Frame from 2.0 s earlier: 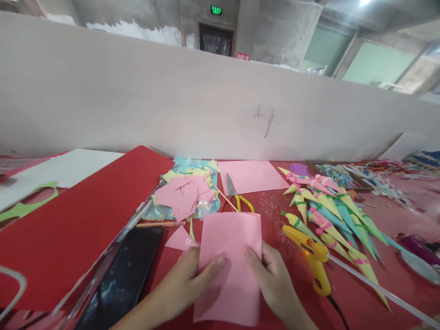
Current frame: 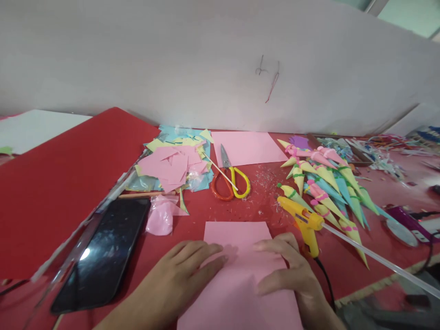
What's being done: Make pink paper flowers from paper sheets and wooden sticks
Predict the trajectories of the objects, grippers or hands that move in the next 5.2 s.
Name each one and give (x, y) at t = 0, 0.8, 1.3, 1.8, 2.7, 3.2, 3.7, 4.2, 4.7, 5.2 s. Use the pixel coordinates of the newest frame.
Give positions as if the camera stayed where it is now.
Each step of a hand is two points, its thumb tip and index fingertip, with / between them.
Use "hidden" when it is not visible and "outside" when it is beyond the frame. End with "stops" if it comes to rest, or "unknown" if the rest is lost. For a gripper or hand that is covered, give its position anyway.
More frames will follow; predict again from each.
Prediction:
pink paper sheet: (239, 278) (227, 261) (223, 240) stops
left hand: (207, 274)/(235, 261) (200, 287)/(228, 274) (197, 253)/(189, 218) (221, 279)/(228, 241) (226, 308)/(238, 257) (226, 312)/(237, 257) (225, 319)/(239, 262) (201, 317)/(219, 269) (168, 315)/(189, 281) (170, 313)/(191, 282)
right hand: (265, 282)/(257, 295) (252, 278)/(239, 276) (248, 246)/(251, 226) (252, 236)/(247, 217) (254, 235)/(246, 224) (259, 235)/(249, 223) (260, 234)/(249, 222) (262, 237)/(249, 222) (237, 250)/(223, 242) (221, 292)/(214, 274)

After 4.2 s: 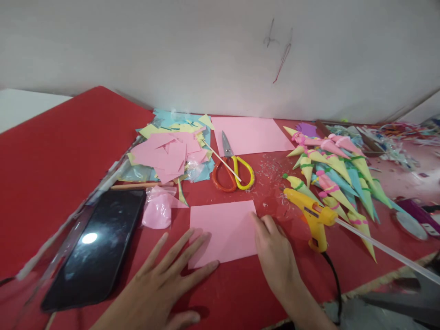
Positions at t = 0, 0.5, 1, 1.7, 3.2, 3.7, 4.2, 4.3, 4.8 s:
pink paper sheet: (224, 232) (224, 232) (226, 233) (224, 234) (200, 254) (226, 273) (226, 243) (217, 251) (211, 261)
left hand: (202, 312)/(220, 264) (168, 308)/(188, 275) (170, 307)/(191, 276) (161, 295)/(191, 271) unknown
right hand: (265, 230)/(251, 214) (239, 244)/(225, 236) (222, 288)/(215, 269) (275, 261)/(264, 259) (257, 215)/(251, 212) (223, 246)/(228, 249) (254, 221)/(254, 234) (250, 231)/(247, 237) (224, 235)/(225, 245)

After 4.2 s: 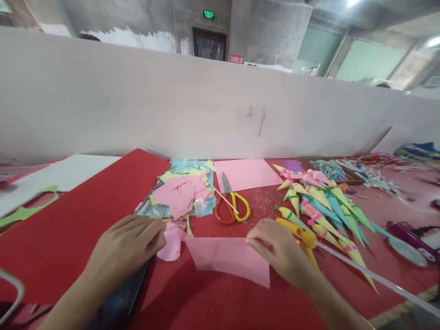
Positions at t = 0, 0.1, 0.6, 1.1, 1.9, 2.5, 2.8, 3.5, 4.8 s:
pink paper sheet: (228, 258) (222, 263) (218, 274) (208, 262) (226, 251) (224, 258) (233, 235) (220, 265) (240, 245)
left hand: (168, 232)/(167, 238) (185, 252)/(192, 243) (218, 256)/(203, 277) (183, 243)/(166, 269) (232, 271)/(227, 263) (216, 256)/(222, 261) (177, 226)/(175, 210) (198, 212)/(191, 235) unknown
right hand: (246, 238)/(249, 252) (243, 245)/(244, 254) (227, 253)/(228, 264) (246, 245)/(237, 240) (217, 268)/(233, 268) (228, 251)/(235, 256) (254, 217)/(258, 238) (243, 223)/(249, 246) (254, 224)/(247, 236)

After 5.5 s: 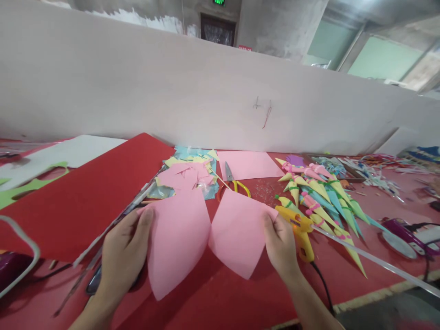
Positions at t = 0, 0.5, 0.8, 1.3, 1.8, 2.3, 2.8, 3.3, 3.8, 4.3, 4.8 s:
pink paper sheet: (239, 232) (246, 270) (248, 278) (273, 262) (241, 283) (235, 287) (231, 285) (228, 283) (225, 281) stops
pink paper half-sheet: (177, 238) (195, 242) (184, 264) (151, 234) (194, 221) (225, 211) stops
left hand: (153, 212)/(160, 213) (181, 271)/(187, 258) (156, 271)/(162, 279) (127, 240)/(126, 255) unknown
right hand: (259, 216)/(250, 214) (254, 262)/(246, 269) (268, 256)/(254, 249) (291, 246)/(281, 240) (259, 263)/(257, 236) (262, 263)/(245, 257) (259, 294)/(249, 301) (227, 279)/(231, 281) (219, 267)/(227, 266) (219, 263)/(226, 264) (221, 260)/(227, 262)

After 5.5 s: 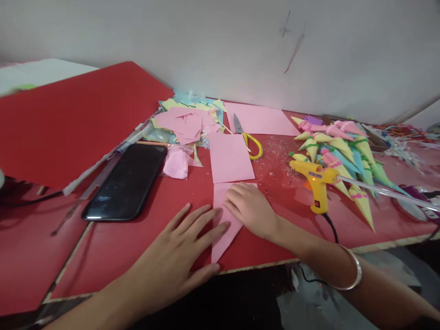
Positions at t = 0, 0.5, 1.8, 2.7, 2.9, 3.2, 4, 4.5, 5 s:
pink paper sheet: (228, 218) (228, 221) (227, 219) (230, 212) (230, 212) (231, 214) (233, 216) (235, 249) (228, 252)
left hand: (216, 263)/(230, 224) (207, 290)/(233, 244) (215, 260)/(227, 218) (213, 260)/(226, 216) (211, 262)/(225, 217) (209, 262)/(224, 218) (228, 280)/(245, 235) (213, 257)/(238, 252) (198, 274)/(222, 266)
right hand: (224, 202)/(228, 205) (223, 202)/(227, 205) (221, 203)/(226, 205) (246, 257)/(231, 245) (257, 233)/(243, 226) (269, 215)/(255, 209) (244, 279)/(241, 235) (250, 268)/(245, 243) (243, 276)/(236, 262)

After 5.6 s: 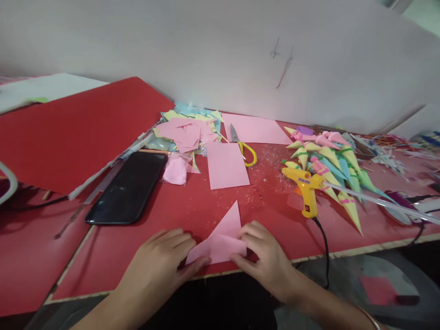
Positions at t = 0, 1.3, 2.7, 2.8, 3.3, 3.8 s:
pink paper sheet: (222, 243) (221, 244) (215, 251) (217, 248) (240, 225) (241, 225)
left hand: (208, 257)/(189, 262) (161, 328)/(197, 269) (170, 311)/(178, 299) (177, 297)/(181, 297) (219, 234)/(225, 219) (223, 226)/(227, 207)
right hand: (231, 251)/(240, 258) (221, 314)/(215, 261) (235, 254)/(217, 253) (239, 246)/(225, 255) (248, 203)/(233, 212) (244, 212)/(238, 214)

